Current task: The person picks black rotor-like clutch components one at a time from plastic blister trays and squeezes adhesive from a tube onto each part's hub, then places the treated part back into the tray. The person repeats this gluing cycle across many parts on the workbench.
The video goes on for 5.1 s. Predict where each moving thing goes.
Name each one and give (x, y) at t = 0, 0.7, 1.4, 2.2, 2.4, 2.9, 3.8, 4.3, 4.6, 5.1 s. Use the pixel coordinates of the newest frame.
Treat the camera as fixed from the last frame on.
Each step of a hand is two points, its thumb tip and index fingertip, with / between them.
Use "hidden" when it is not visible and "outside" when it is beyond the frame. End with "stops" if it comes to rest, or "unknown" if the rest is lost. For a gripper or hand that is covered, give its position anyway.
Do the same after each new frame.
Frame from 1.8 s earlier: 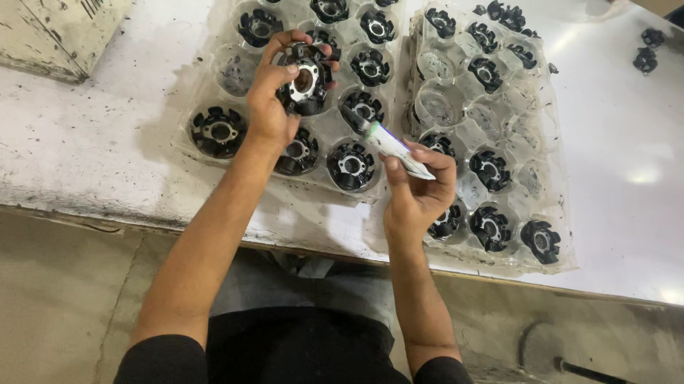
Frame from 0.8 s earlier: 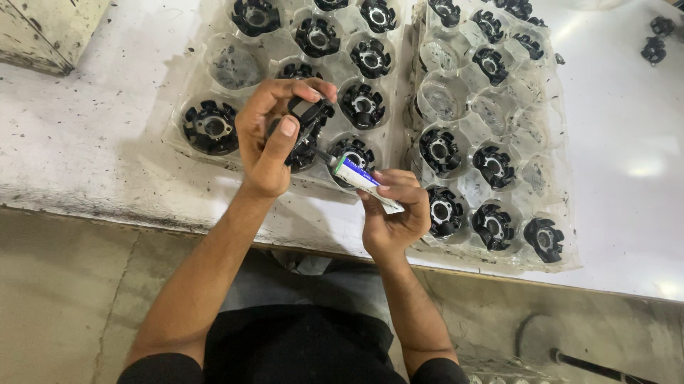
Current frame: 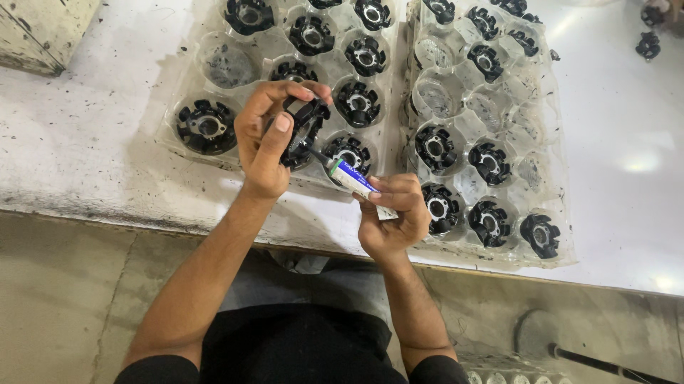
white and blue adhesive tube: (357, 183) (373, 187) (366, 195) (383, 195) (376, 194) (386, 202) (377, 201) (372, 242) (370, 253) (371, 160)
black rotor with silver hub: (302, 130) (291, 139) (301, 149) (249, 81) (239, 62) (233, 61) stops
black rotor with silver hub: (249, 14) (249, 14) (249, 14) (249, 14) (249, 14) (249, 14) (242, 144) (285, 188) (289, 190) (309, 81)
left hand: (288, 119)/(306, 97) (244, 119)/(282, 102) (257, 130)/(293, 121) (180, 58)/(215, 53) (212, 18)/(219, 23) (257, 29)/(239, 26) (193, 137)/(223, 120) (287, 190)/(293, 155) (293, 205)/(303, 170) (300, 63)/(321, 49)
right hand: (357, 186)/(378, 197) (368, 192)/(395, 200) (365, 201)/(391, 210) (377, 201)/(402, 205) (373, 201)/(395, 204) (387, 211)/(406, 211) (378, 213)/(396, 202) (372, 246)/(397, 253) (364, 257)/(393, 267) (369, 169)/(391, 172)

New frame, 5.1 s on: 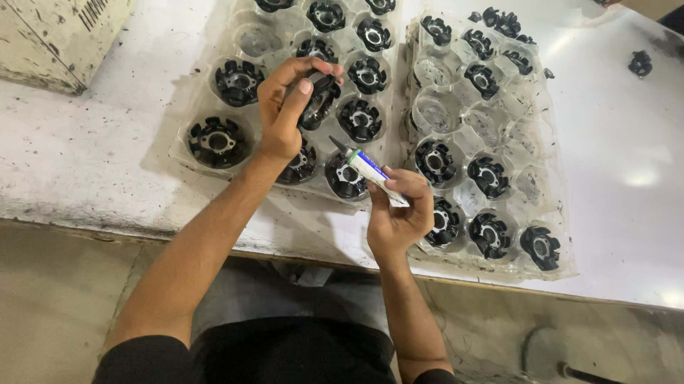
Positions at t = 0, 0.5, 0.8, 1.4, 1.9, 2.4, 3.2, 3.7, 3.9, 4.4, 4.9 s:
white and blue adhesive tube: (373, 174) (367, 172) (367, 174) (369, 179) (377, 188) (370, 194) (393, 202) (399, 217) (389, 218) (391, 226) (388, 225)
black rotor with silver hub: (314, 99) (324, 105) (332, 110) (331, 114) (323, 131) (331, 142) (297, 57) (279, 35) (288, 39) stops
left hand: (306, 83)/(325, 70) (309, 99)/(326, 84) (313, 110)/(332, 93) (304, 107)/(327, 93) (274, 122)/(303, 111) (274, 126)/(303, 119) (226, 25)/(249, 33) (240, 28)/(240, 23) (254, 33)/(248, 4) (282, 215)/(264, 195) (269, 188)/(276, 184)
right hand: (371, 182)/(392, 185) (364, 176)/(384, 182) (365, 179)/(384, 186) (368, 184)/(386, 194) (374, 192)/(397, 203) (366, 200)/(389, 213) (386, 208)/(410, 213) (394, 224)/(414, 229) (384, 225)/(405, 229) (387, 233)/(410, 237) (383, 233)/(406, 237)

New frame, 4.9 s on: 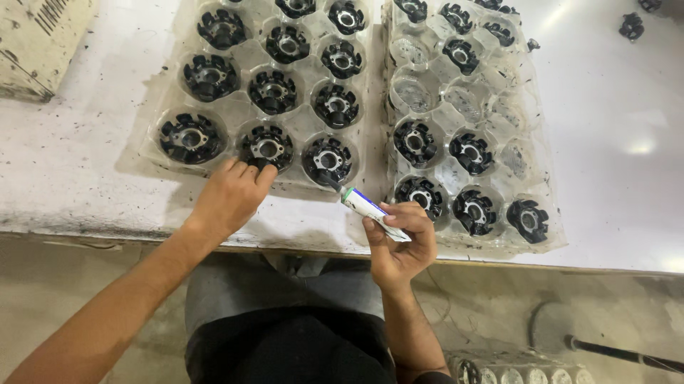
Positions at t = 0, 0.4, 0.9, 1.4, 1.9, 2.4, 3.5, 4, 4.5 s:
white and blue adhesive tube: (371, 211) (390, 219) (395, 206) (410, 199) (367, 171) (334, 171) (337, 188) stops
black rotor with silver hub: outside outside outside (227, 14) (128, 22) hidden hidden (123, 106) (171, 126)
clear plastic blister tray of rotors: (277, 68) (277, 87) (276, 96) stops
left hand: (255, 183)/(262, 178) (268, 230)/(276, 218) (239, 81)/(226, 69) (251, 24)/(228, 11) (149, 78)/(178, 51) (235, 120)/(246, 87) (256, 120)/(277, 103) (207, 117)/(245, 98) (222, 130)/(262, 122)
right hand: (367, 219)/(389, 222) (385, 224)/(410, 227) (390, 213)/(414, 216) (410, 209)/(431, 209) (369, 184)/(387, 174) (333, 180)/(352, 177) (344, 191)/(356, 201) (339, 190)/(359, 199) (337, 194)/(357, 205)

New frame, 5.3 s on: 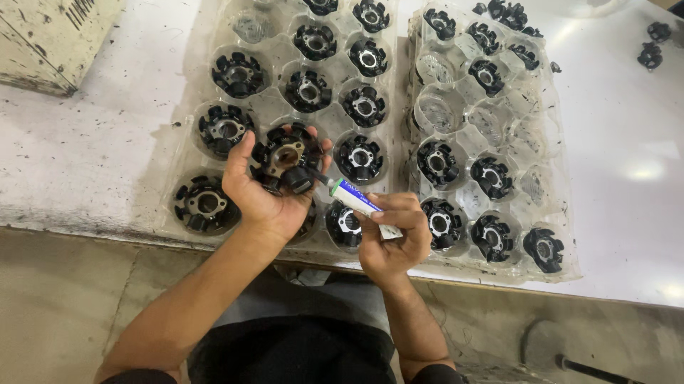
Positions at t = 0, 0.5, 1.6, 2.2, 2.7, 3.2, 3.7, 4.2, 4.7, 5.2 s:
white and blue adhesive tube: (360, 204) (400, 210) (383, 192) (382, 188) (377, 220) (370, 231) (367, 230) (369, 229) stops
black rotor with silver hub: (286, 158) (254, 7) (254, 21) stops
black rotor with silver hub: (308, 91) (308, 91) (310, 91) (288, 126) (341, 215) (347, 235) (345, 221) (337, 213) (314, 192) (313, 193)
left hand: (244, 132)/(289, 129) outside (314, 103)/(296, 86) (216, 134)/(228, 78) (273, 143)/(294, 113) (297, 175)/(311, 149) (307, 175)/(323, 147) (298, 165)/(314, 145) (255, 148)/(293, 133) (261, 151)/(299, 143)
right hand: (358, 208)/(382, 217) (396, 216)/(418, 220) (383, 202)/(401, 196) (379, 200)/(400, 192) (369, 226)/(396, 231) (367, 239)/(392, 249) (370, 235)/(388, 247) (373, 236)/(389, 248) (370, 229)/(395, 245) (368, 229)/(390, 245)

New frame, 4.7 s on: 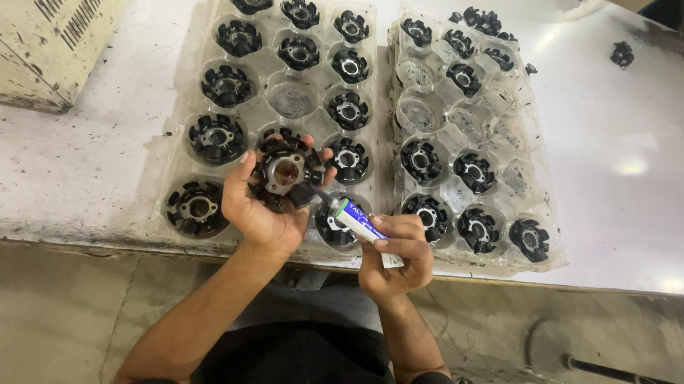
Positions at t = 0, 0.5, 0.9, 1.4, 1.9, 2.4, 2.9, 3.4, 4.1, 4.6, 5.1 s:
white and blue adhesive tube: (360, 223) (356, 223) (355, 222) (410, 231) (402, 246) (421, 219) (367, 192) (360, 213) (355, 198) (356, 197) (360, 208)
black rotor with silver hub: (286, 173) (287, 178) (288, 175) (296, 83) (295, 96) stops
black rotor with silver hub: (298, 52) (298, 52) (298, 52) (298, 52) (299, 51) (343, 73) (279, 139) (303, 161) (299, 145) (293, 140) (294, 155)
left hand: (243, 154)/(279, 138) (249, 156)/(286, 147) (248, 150)/(287, 144) (287, 52)/(289, 57) (301, 65)/(284, 58) (316, 85)/(312, 71) (237, 126)/(268, 94) (283, 142)/(312, 128) (283, 121)/(310, 112) (266, 118)/(296, 103) (256, 133)/(293, 131)
right hand: (358, 227)/(383, 241) (357, 228)/(378, 241) (357, 227)/(375, 239) (401, 237)/(429, 243) (395, 251)/(420, 257) (419, 228)/(440, 224) (363, 200)/(385, 198) (354, 217)/(376, 224) (360, 201)/(371, 209) (361, 200)/(374, 210) (357, 209)/(376, 222)

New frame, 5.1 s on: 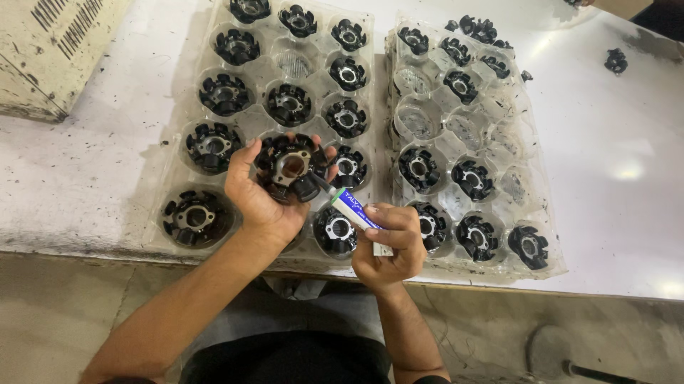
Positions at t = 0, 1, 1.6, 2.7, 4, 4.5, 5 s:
white and blue adhesive tube: (358, 215) (419, 256) (421, 266) (369, 196) (359, 213) stops
black rotor with silver hub: (292, 166) (284, 80) (294, 58) stops
black rotor with silver hub: (346, 118) (346, 118) (346, 118) (281, 149) (315, 160) (306, 160) (295, 159)
left hand: (253, 141)/(291, 139) (262, 53)/(274, 57) (322, 84)/(320, 82) (254, 127)/(290, 102) (301, 153)/(322, 133) (296, 150)/(316, 132) (263, 140)/(293, 123)
right hand: (356, 217)/(375, 230) (411, 256)/(440, 268) (416, 267)/(442, 280) (373, 208)/(388, 201) (362, 216)/(377, 227) stops

